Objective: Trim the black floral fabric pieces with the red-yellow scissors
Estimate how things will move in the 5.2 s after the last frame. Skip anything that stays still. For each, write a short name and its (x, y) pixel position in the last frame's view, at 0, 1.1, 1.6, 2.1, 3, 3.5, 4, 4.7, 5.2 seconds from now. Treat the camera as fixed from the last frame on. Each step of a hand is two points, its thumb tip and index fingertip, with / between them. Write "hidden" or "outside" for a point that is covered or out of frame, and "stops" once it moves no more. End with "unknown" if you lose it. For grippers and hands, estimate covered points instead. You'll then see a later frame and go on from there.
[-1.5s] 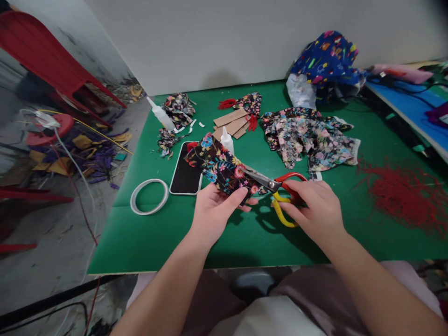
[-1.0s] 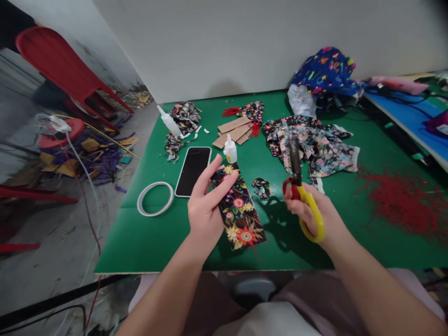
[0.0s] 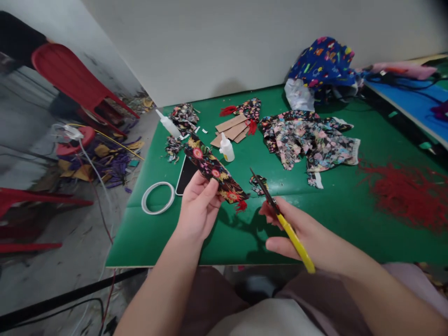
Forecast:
red and yellow scissors: (276, 210) (267, 222) (266, 222) (266, 221) (269, 222) stops
black floral fabric piece with red tassel: (215, 171) (212, 183) (211, 181) (212, 180) (216, 179) (216, 178) (218, 177) (225, 179) (227, 178)
left hand: (220, 181)/(217, 172) (224, 192)/(219, 191) (222, 193)/(219, 191) (226, 192)/(221, 187) (222, 190)/(219, 182) (224, 189)/(219, 182) (227, 191)/(222, 183) (230, 191)/(224, 179) (232, 191)/(228, 180)
right hand: (264, 242)/(263, 217) (255, 251)/(278, 236) (254, 253)/(284, 239) (255, 252)/(286, 239) (260, 244)/(259, 237) (256, 251)/(270, 230) (261, 235)/(272, 235) (276, 234)/(258, 235) (277, 236)/(263, 241)

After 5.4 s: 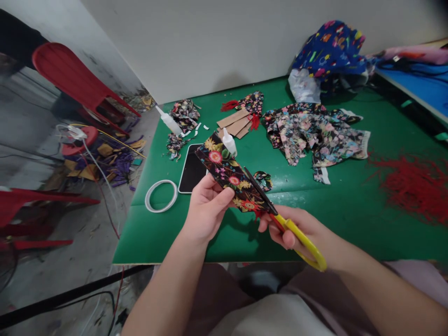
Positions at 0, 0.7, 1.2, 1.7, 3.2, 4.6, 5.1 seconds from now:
red and yellow scissors: (277, 216) (286, 189) (290, 179) (299, 182) (293, 182) (293, 187) (291, 188)
black floral fabric piece with red tassel: (229, 175) (231, 186) (228, 170) (212, 169) (216, 168) (211, 173) (218, 171)
left hand: (234, 188)/(229, 177) (218, 190)/(220, 172) (216, 175)/(212, 170) (219, 178)/(205, 182) (223, 181)/(210, 184) (220, 184)/(209, 191) (226, 186)/(216, 190)
right hand: (289, 239)/(262, 232) (277, 210)/(274, 203) (299, 197)/(296, 177) (313, 196)/(317, 171) (313, 195)/(310, 171) (304, 201)/(303, 180) (301, 202)/(303, 181)

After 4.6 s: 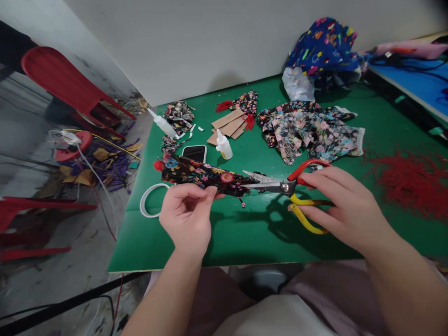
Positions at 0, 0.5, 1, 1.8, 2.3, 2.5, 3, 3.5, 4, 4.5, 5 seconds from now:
black floral fabric piece with red tassel: (204, 176) (211, 174) (216, 174) (218, 173) (218, 174) (218, 174) (221, 174) (218, 173) (223, 174) stops
left hand: (213, 188)/(203, 195) (220, 190)/(209, 194) (223, 190)/(213, 193) (223, 191)/(214, 194) (223, 190)/(214, 194) (223, 191)/(214, 194) (225, 190)/(216, 193) (221, 188)/(211, 192) (227, 191)/(218, 193) stops
right hand: (300, 202)/(299, 180) (297, 203)/(298, 181) (295, 200)/(298, 181) (297, 198)/(297, 181) (298, 198)/(301, 180) (300, 195)/(299, 180) (302, 194)/(302, 181) (293, 196)/(301, 177) (296, 194)/(300, 178) (299, 191)/(301, 177) (302, 190)/(303, 177)

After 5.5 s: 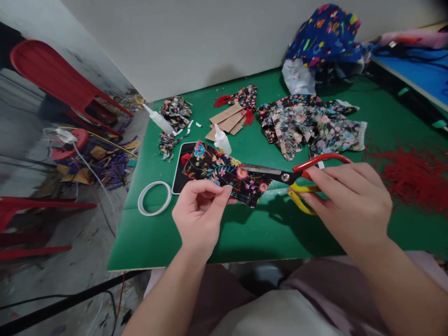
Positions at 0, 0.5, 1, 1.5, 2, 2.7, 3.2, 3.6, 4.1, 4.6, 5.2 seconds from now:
red and yellow scissors: (289, 177) (292, 175) (281, 181) (281, 181) (281, 180) (284, 181) (288, 192) (292, 193) (296, 195) (295, 195) (289, 186)
black floral fabric piece with red tassel: (224, 173) (221, 172) (226, 173) (226, 173) (226, 174) (224, 175) (224, 188) (221, 199) (224, 203) (223, 200) (225, 188)
left hand: (228, 189)/(218, 191) (224, 187)/(216, 188) (230, 190)/(224, 189) (229, 189)/(223, 192) (229, 189)/(223, 192) (229, 190)/(221, 193) (223, 197)/(217, 207) (222, 203)/(223, 220) (224, 206)/(227, 224) (225, 205)/(228, 223) (226, 198)/(224, 211)
right hand: (300, 186)/(304, 173) (295, 192)/(298, 171) (291, 197)/(292, 176) (293, 194)/(294, 175) (293, 193)/(295, 177) (296, 190)/(298, 172) (305, 191)/(309, 177) (305, 193)/(316, 185) (310, 189)/(318, 187) (311, 188)/(316, 190) (304, 188)/(301, 172)

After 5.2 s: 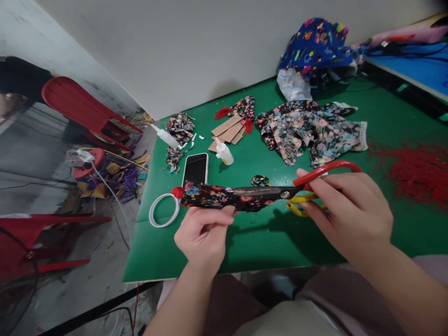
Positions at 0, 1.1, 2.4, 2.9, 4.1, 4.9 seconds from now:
red and yellow scissors: (290, 192) (284, 193) (283, 191) (283, 191) (287, 184) (278, 191)
black floral fabric piece with red tassel: (227, 198) (227, 194) (237, 193) (236, 193) (237, 191) (240, 193)
left hand: (229, 208)/(228, 220) (230, 208)/(229, 218) (239, 209)/(240, 218) (239, 210)/(239, 219) (238, 207)/(240, 216) (243, 207)/(247, 216)
right hand: (305, 194)/(299, 179) (289, 205)/(292, 180) (293, 201)/(294, 184) (295, 200)/(298, 184) (298, 196)/(297, 180) (287, 205)/(290, 183)

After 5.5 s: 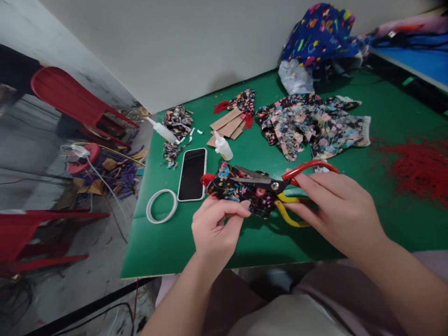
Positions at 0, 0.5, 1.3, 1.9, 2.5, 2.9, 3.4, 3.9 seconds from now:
right hand: (288, 200)/(293, 180) (288, 200)/(293, 181) (289, 200)/(291, 183) (287, 201)/(290, 186) (283, 209)/(287, 179) stops

